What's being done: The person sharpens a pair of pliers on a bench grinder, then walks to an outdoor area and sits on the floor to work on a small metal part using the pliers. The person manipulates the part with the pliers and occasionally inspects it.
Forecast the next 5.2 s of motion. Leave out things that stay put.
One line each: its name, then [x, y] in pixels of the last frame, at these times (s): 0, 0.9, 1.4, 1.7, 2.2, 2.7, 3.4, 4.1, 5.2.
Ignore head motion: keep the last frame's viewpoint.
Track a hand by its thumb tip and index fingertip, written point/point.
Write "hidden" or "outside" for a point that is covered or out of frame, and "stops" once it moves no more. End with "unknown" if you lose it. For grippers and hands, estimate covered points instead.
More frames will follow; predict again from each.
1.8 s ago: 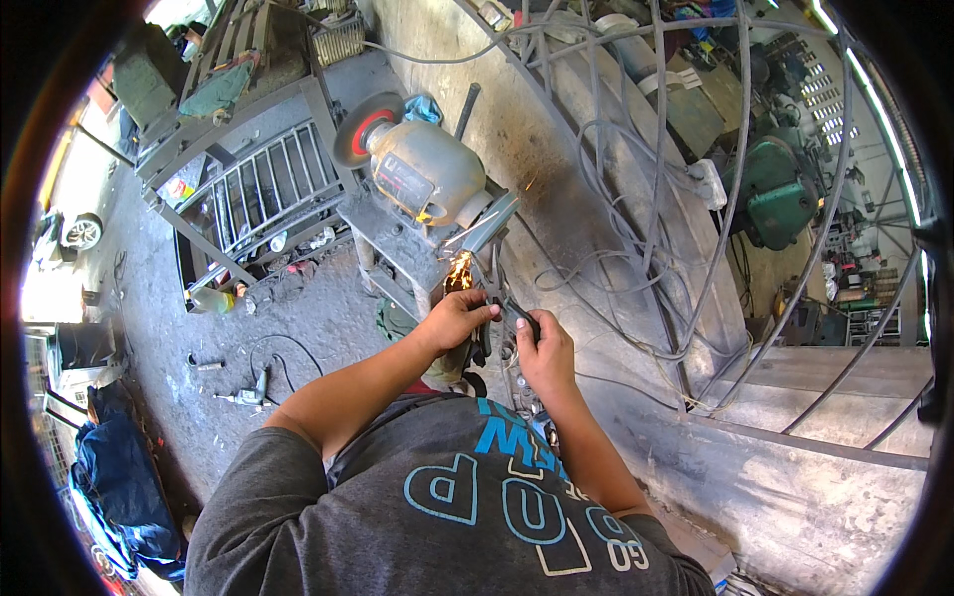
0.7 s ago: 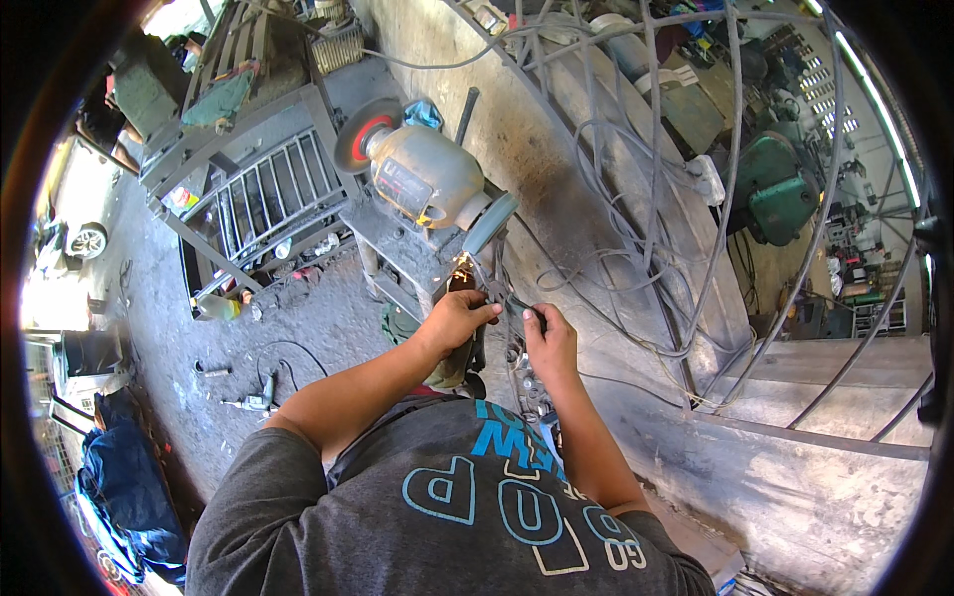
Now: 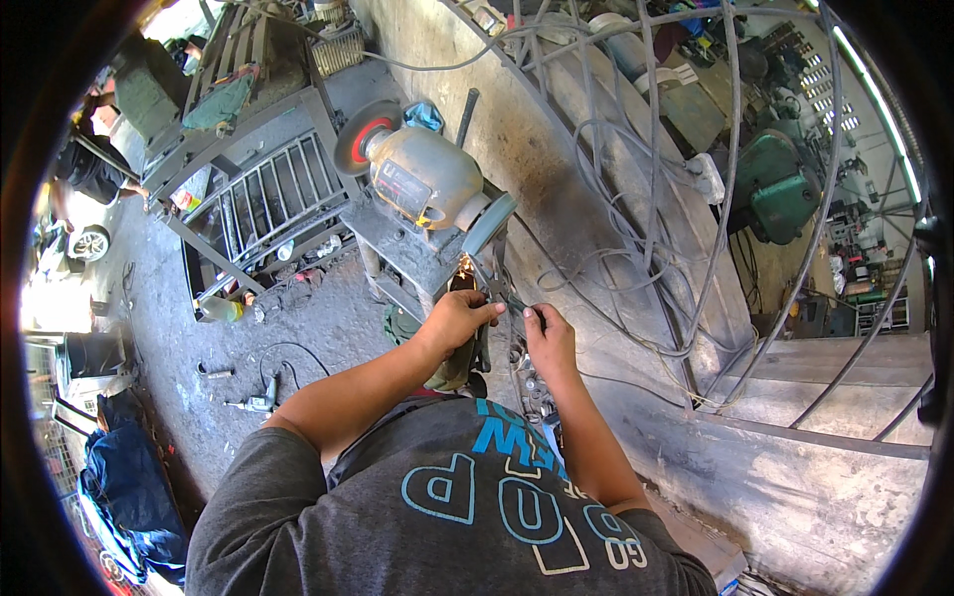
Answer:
green-handled long-nose pliers: [499, 295] [530, 318] [580, 344] [616, 363] [614, 385] [604, 389] [506, 321] [499, 301] [504, 297]
olive green rag: [456, 365] [464, 387] [515, 379] [558, 371] [566, 392] [552, 397] [454, 403] [470, 384] [471, 374]
left hand: [504, 306]/[492, 318] [526, 345]/[509, 323] [556, 380]/[560, 346] [583, 412]/[575, 391] [585, 441]/[578, 413] [584, 461]/[568, 430] [506, 348]/[506, 343] [519, 312]/[522, 327] [518, 304]/[524, 328]
right hand: [529, 310]/[533, 310] [556, 347]/[559, 344] [588, 392]/[591, 379] [594, 412]/[600, 393] [595, 436]/[602, 413] [589, 425]/[585, 393] [537, 357]/[549, 341] [533, 327]/[557, 295] [512, 355]/[530, 323]

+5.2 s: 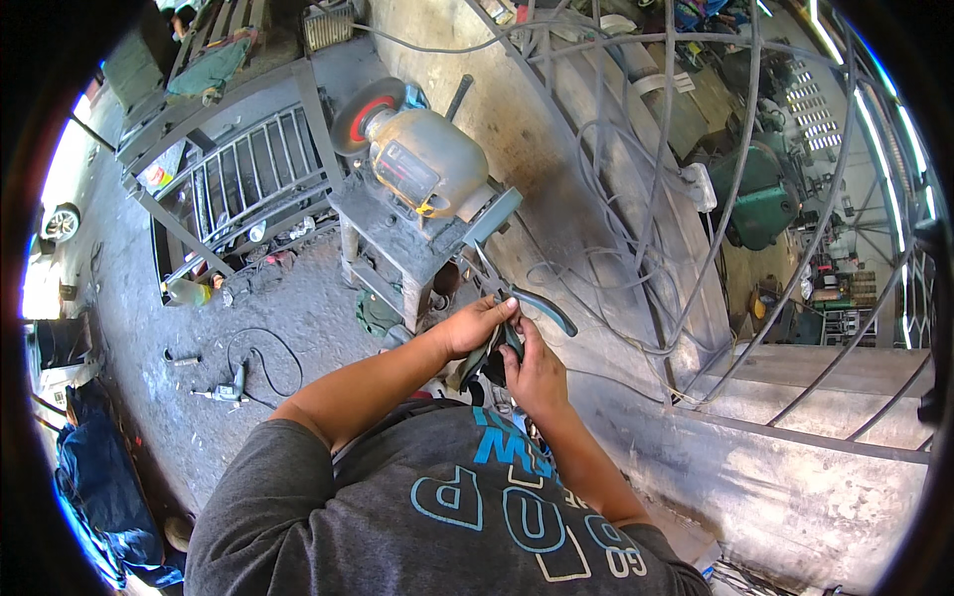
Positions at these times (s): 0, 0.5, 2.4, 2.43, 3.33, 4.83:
left hand: [514, 299]/[517, 323] [516, 297]/[520, 322] [529, 306]/[537, 300] [529, 304]/[538, 298] [525, 301]/[534, 297] [508, 305]/[513, 300]
right hand: [505, 350]/[525, 318] [508, 348]/[526, 318] [510, 346]/[523, 317] [510, 345]/[523, 316] [512, 338]/[525, 312] [526, 325]/[534, 306]

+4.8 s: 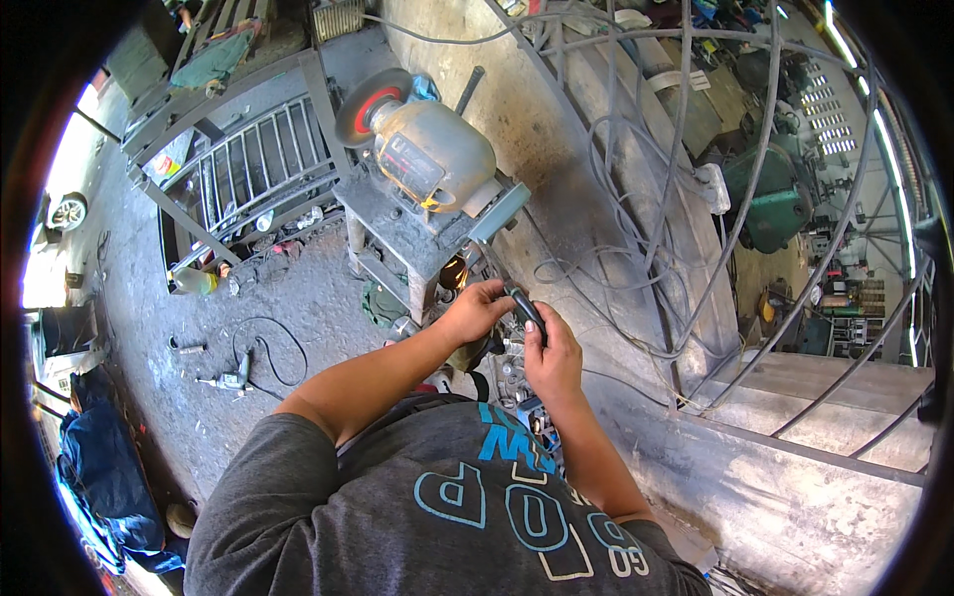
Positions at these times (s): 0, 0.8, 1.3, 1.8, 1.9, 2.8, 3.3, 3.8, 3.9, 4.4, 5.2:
olive green rag: [467, 353] [459, 356] [455, 356] [451, 359] [451, 359] [452, 362] [452, 366] [454, 368] stops
left hand: [513, 303]/[519, 297] [508, 303]/[500, 304] [504, 304]/[501, 300] [499, 304]/[493, 297] [498, 304]/[490, 297] [499, 302]/[488, 304] [501, 300]/[490, 308] stops
right hand: [531, 324]/[540, 305] [532, 321]/[539, 304] [532, 320]/[538, 306] [534, 316]/[540, 303] [535, 315]/[541, 303] [539, 306]/[544, 296] stops

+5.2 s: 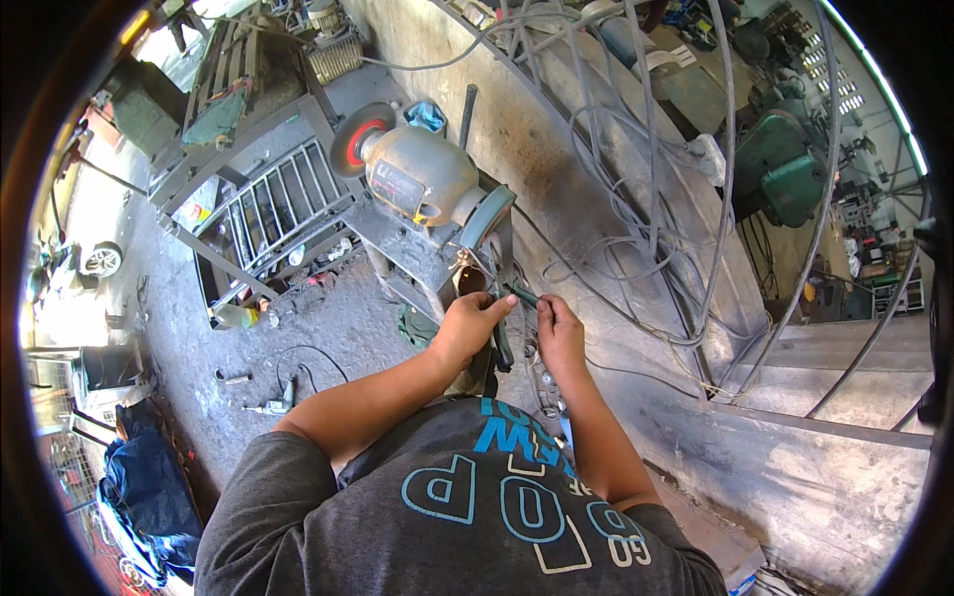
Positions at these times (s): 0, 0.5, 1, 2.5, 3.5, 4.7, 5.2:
green-handled long-nose pliers: [501, 280] [506, 288] [549, 319] [570, 424] [560, 340] [594, 414] [600, 431]
olive green rag: [471, 374] [470, 381] hidden [507, 378] hidden hidden hidden
left hand: [513, 298]/[503, 314] [520, 316]/[503, 324] [538, 356]/[530, 330] [560, 449]/[566, 423] [553, 389]/[547, 359] [396, 241]/[388, 232] [403, 214]/[386, 214]
right hand: [541, 302]/[542, 301] [547, 318]/[547, 315] [573, 367]/[579, 350] [551, 424]/[561, 389] [545, 404]/[551, 394] [587, 417]/[581, 422] [594, 432]/[587, 440]

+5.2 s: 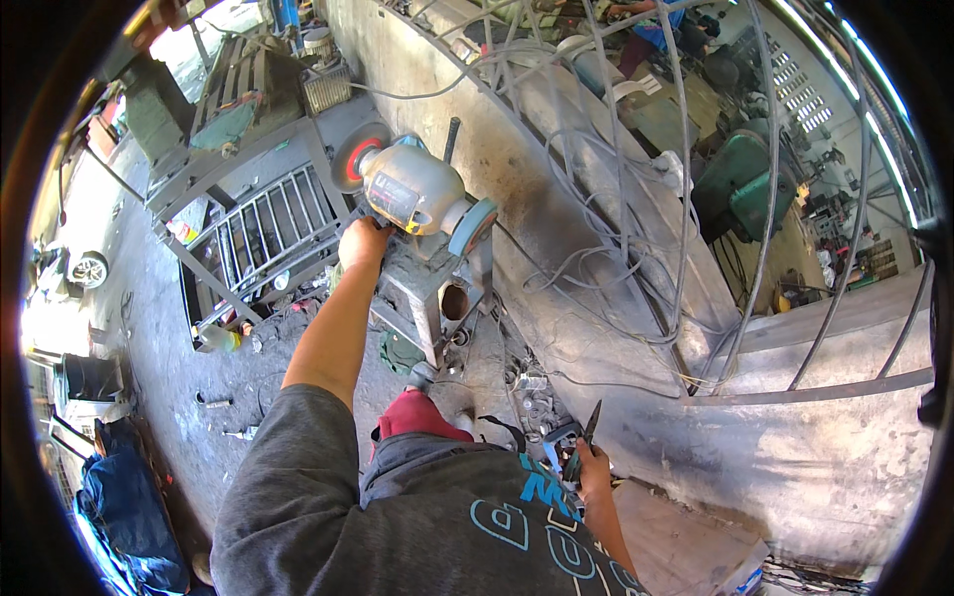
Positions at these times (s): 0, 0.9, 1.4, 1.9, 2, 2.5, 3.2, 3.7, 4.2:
green-handled long-nose pliers: [586, 438] [358, 401] [265, 373] [175, 450] [165, 471] outside outside outside outside
olive green rag: hidden [293, 520] [261, 590] [354, 578] [342, 567] outside outside outside outside
left hand: [393, 231]/[376, 231] [263, 511]/[259, 507] [239, 586]/[239, 592] outside [349, 590]/[350, 587] outside outside outside outside
right hand: [580, 439]/[573, 448] [506, 442]/[512, 444] [274, 383]/[275, 381] [179, 453]/[181, 448] [169, 474]/[171, 469] outside/[189, 595] outside outside outside

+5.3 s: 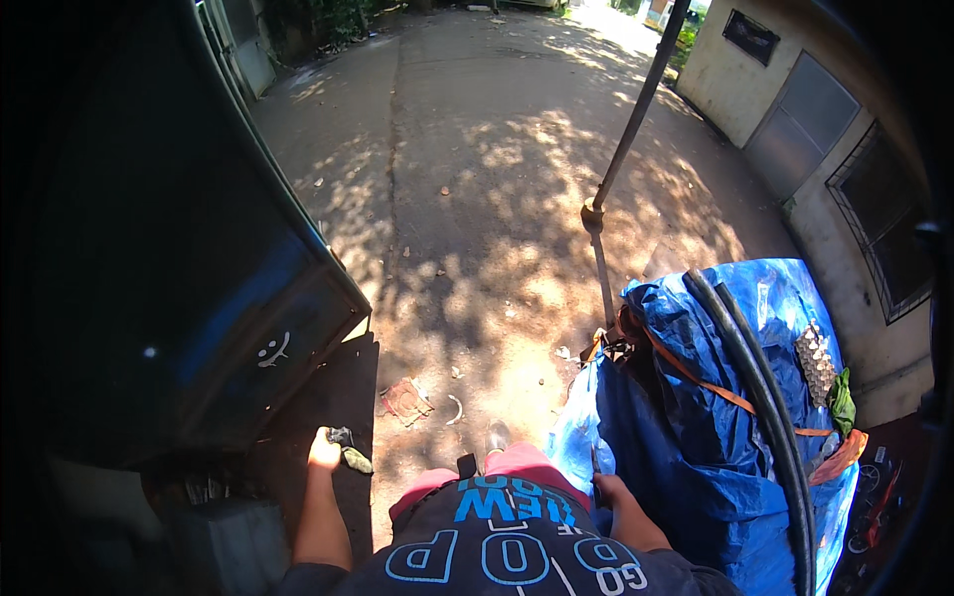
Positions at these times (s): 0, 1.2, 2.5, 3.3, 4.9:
green-handled long-nose pliers: [598, 469] [407, 105] [173, 174] [114, 215] [139, 279]
olive green rag: [355, 457] [297, 207] [202, 229] [113, 296] hidden
left hand: [332, 447]/[333, 434] [283, 209]/[280, 211] [192, 240]/[195, 240] [106, 300]/[106, 304] [133, 279]/[134, 280]
right hand: [591, 477]/[592, 483] [407, 107]/[410, 109] [175, 172]/[177, 174] [116, 208]/[116, 214] [143, 280]/[144, 280]

